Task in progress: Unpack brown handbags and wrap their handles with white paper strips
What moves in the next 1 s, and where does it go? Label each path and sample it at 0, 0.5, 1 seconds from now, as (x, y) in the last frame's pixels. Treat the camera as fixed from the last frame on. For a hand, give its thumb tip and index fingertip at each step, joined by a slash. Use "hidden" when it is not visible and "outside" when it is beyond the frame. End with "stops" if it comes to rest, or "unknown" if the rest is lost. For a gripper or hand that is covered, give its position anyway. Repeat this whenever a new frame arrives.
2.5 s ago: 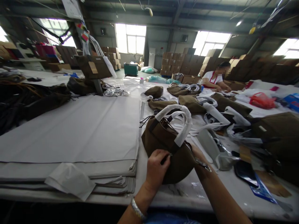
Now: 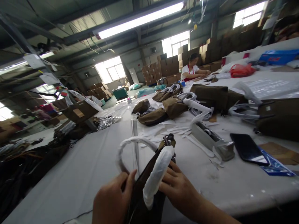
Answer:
brown handbag with white-wrapped handles: (150, 184) (160, 177) (162, 175)
left hand: (133, 173)/(129, 189) (158, 166)/(161, 165) unknown
right hand: (159, 184)/(153, 185) (179, 183)/(172, 182) (179, 157)/(174, 148)

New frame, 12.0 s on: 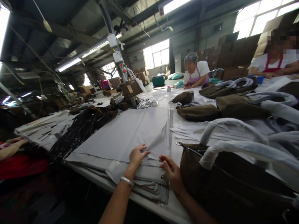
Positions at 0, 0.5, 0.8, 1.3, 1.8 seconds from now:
left hand: (149, 150)/(147, 147) (143, 146)/(141, 146) (145, 149)/(144, 149) (142, 152)/(145, 153) (161, 151)/(155, 138)
right hand: (164, 161)/(161, 156) (168, 159)/(164, 153) (169, 161)/(164, 153) (173, 155)/(165, 149) (170, 155)/(162, 151)

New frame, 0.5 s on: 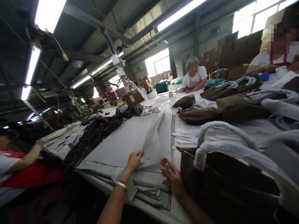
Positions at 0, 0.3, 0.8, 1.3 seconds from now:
left hand: (145, 152)/(144, 152) (147, 155)/(147, 155) (144, 158)/(147, 158) (161, 155)/(155, 143)
right hand: (167, 163)/(164, 158) (167, 165)/(164, 157) (171, 159)/(165, 154) (169, 159)/(163, 156)

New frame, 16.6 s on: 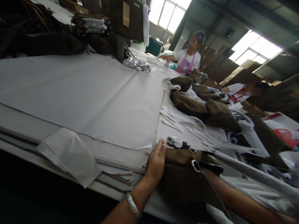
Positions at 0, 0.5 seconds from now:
brown handbag with white-wrapped handles: (189, 180) (191, 186)
left hand: (163, 145)/(163, 140) (206, 190)/(190, 152)

